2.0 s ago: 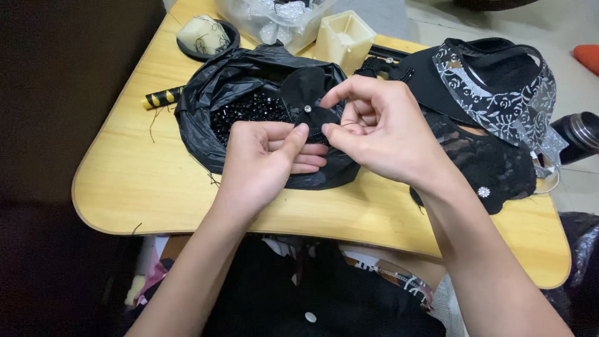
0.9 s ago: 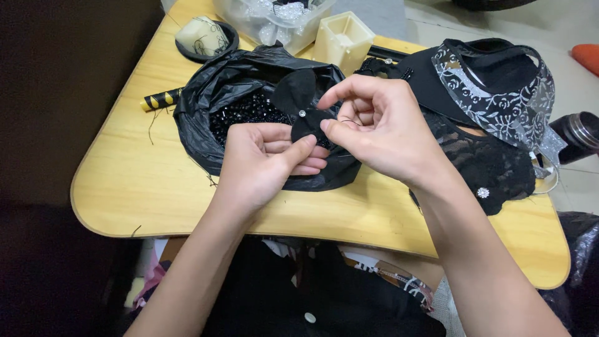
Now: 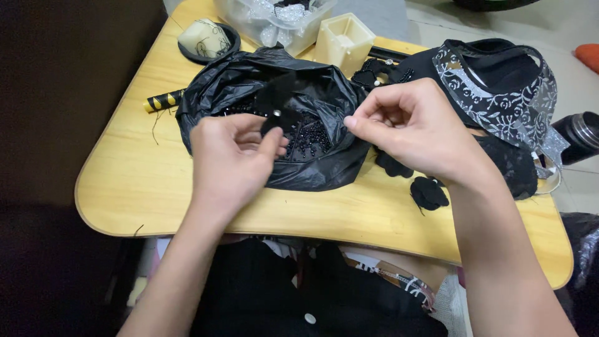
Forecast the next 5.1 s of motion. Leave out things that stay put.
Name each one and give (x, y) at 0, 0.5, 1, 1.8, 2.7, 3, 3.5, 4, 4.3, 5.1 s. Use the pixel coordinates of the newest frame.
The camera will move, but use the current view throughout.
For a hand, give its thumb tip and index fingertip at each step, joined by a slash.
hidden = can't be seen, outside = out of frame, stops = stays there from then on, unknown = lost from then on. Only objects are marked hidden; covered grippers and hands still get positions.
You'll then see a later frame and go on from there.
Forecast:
black fabric butterfly with rhinestone: (277, 112) (254, 103) (247, 99) (257, 97) (262, 97) (259, 97) (249, 96) (267, 103) (272, 104) (297, 156)
left hand: (282, 131)/(276, 124) (262, 122)/(256, 115) (270, 118)/(250, 123) (283, 116)/(280, 124) (284, 117)/(287, 119) (283, 116)/(281, 131) (276, 117)/(284, 123) (286, 129)/(300, 130) (293, 130)/(297, 140) (318, 165)/(315, 161)
right hand: (347, 120)/(362, 138) (362, 86)/(368, 96) (307, 112)/(315, 130) (290, 123)/(282, 140) (291, 123)/(280, 137) (284, 122)/(278, 138) (324, 98)/(308, 114) (368, 87)/(358, 93) (396, 70)/(372, 88) (315, 151)/(321, 152)

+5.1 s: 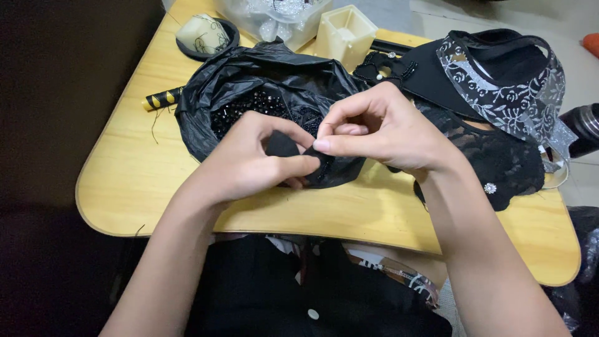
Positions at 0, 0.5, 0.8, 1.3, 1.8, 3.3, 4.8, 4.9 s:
black fabric butterfly with rhinestone: (298, 154) (291, 135) (287, 131) (285, 130) (285, 133) (290, 132) (263, 124) (263, 125)
sewing needle with black thread: hidden (352, 85) (335, 119) (325, 129) (325, 132) (315, 128) (299, 132) (299, 133)
left hand: (319, 163)/(316, 158) (320, 135)/(325, 143) (316, 132)/(322, 136) (315, 133)/(323, 135) (315, 135)/(323, 137) (320, 137)/(330, 138) (292, 114)/(286, 135) (293, 114)/(287, 134)
right hand: (316, 148)/(321, 150) (354, 90)/(350, 92) (340, 118)/(339, 123) (334, 125)/(330, 126) (333, 127)/(329, 129) (330, 131)/(334, 109) (307, 141)/(303, 149) (308, 142)/(301, 150)

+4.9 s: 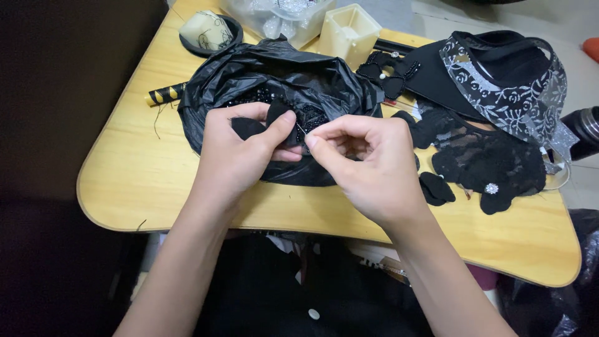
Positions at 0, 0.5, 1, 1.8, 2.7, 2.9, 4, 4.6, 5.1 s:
black fabric butterfly with rhinestone: (266, 122) (268, 123) (268, 121) (277, 127) (269, 120) (269, 120) (269, 129) (264, 124) (261, 123)
sewing needle with black thread: (302, 130) (304, 130) (303, 123) (300, 118) (305, 131) (305, 130) (304, 127) (292, 117) (295, 124)
left hand: (296, 112)/(289, 131) (297, 113)/(283, 125) (297, 114)/(291, 127) (305, 122)/(280, 140) (297, 116)/(273, 137) (298, 115)/(272, 145) (288, 112)/(264, 111) (281, 104)/(273, 117) (286, 107)/(268, 130)
right hand: (311, 140)/(304, 147) (311, 138)/(306, 145) (309, 133)/(310, 138) (305, 134)/(320, 128) (312, 144)/(312, 141) (313, 144)/(313, 139) (340, 115)/(327, 126) (305, 146)/(289, 138) (302, 155)/(296, 152)

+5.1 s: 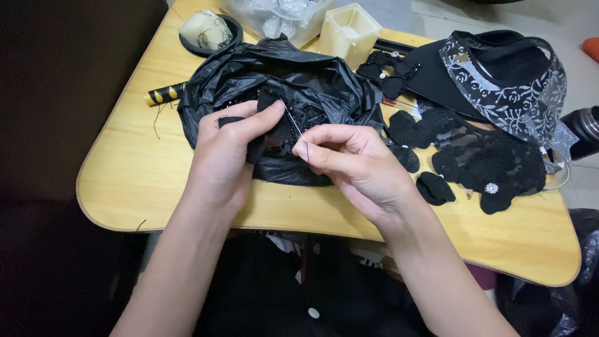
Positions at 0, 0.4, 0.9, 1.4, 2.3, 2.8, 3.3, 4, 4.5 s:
black fabric butterfly with rhinestone: (260, 122) (260, 121) (262, 117) (267, 117) (296, 155) (292, 149) (311, 98) (307, 118) (301, 123)
left hand: (285, 106)/(267, 129) (285, 105)/(260, 134) (289, 107)/(271, 140) (295, 109)/(269, 139) (315, 159)/(309, 159) (314, 151)/(304, 152) (287, 94)/(308, 126) (319, 136)/(314, 159) (303, 138)/(294, 164)
right hand: (301, 154)/(295, 151) (305, 150)/(296, 143) (302, 143)/(303, 150) (305, 137)/(306, 143) (388, 36)/(379, 58) (308, 146)/(315, 148) (338, 101)/(343, 108) (335, 114)/(341, 122) (344, 129)/(345, 115)

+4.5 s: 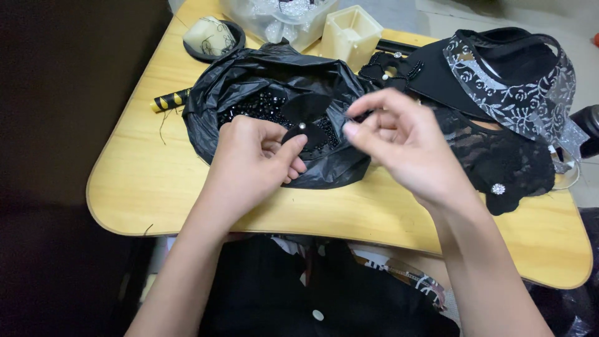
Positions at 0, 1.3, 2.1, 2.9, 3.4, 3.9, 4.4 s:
black fabric butterfly with rhinestone: (302, 125) (279, 114) (285, 117) (319, 117) stops
sewing needle with black thread: hidden hidden hidden (316, 127) (345, 121) hidden hidden
left hand: (305, 140)/(296, 167) (284, 130)/(260, 154) (297, 130)/(292, 158) (256, 132)/(257, 121) (249, 137)/(258, 131) (257, 138)/(260, 134) (276, 142)/(278, 141)
right hand: (345, 131)/(346, 117) (349, 151)/(353, 163) (369, 128)/(379, 136) (328, 137)/(319, 139) (351, 128)/(343, 129) (366, 122)/(363, 126) (362, 122)/(357, 128)

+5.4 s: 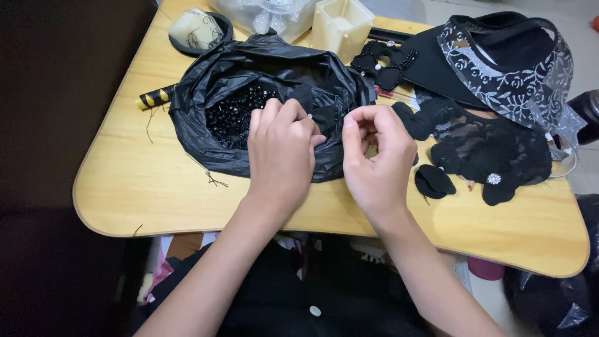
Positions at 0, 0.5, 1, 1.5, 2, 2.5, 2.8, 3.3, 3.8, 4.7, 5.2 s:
sewing needle with black thread: hidden hidden hidden hidden (290, 137) (267, 157) (291, 131) (271, 151) (270, 152) (276, 128) (288, 143)
left hand: (323, 137)/(312, 137) (323, 146)/(314, 133) (322, 145)/(317, 138) (318, 141)/(310, 123) (229, 122)/(228, 119) (249, 148)/(251, 141) (243, 157)/(241, 150) (240, 157)/(242, 152) stops
right hand: (353, 117)/(349, 125) (353, 118)/(348, 124) (353, 118)/(348, 124) (355, 117)/(351, 123) (299, 140)/(292, 137) (286, 159)/(275, 157) (303, 139)/(296, 136) (289, 153)/(279, 155) (287, 156)/(279, 157) (283, 133)/(281, 131) (304, 147)/(296, 143)

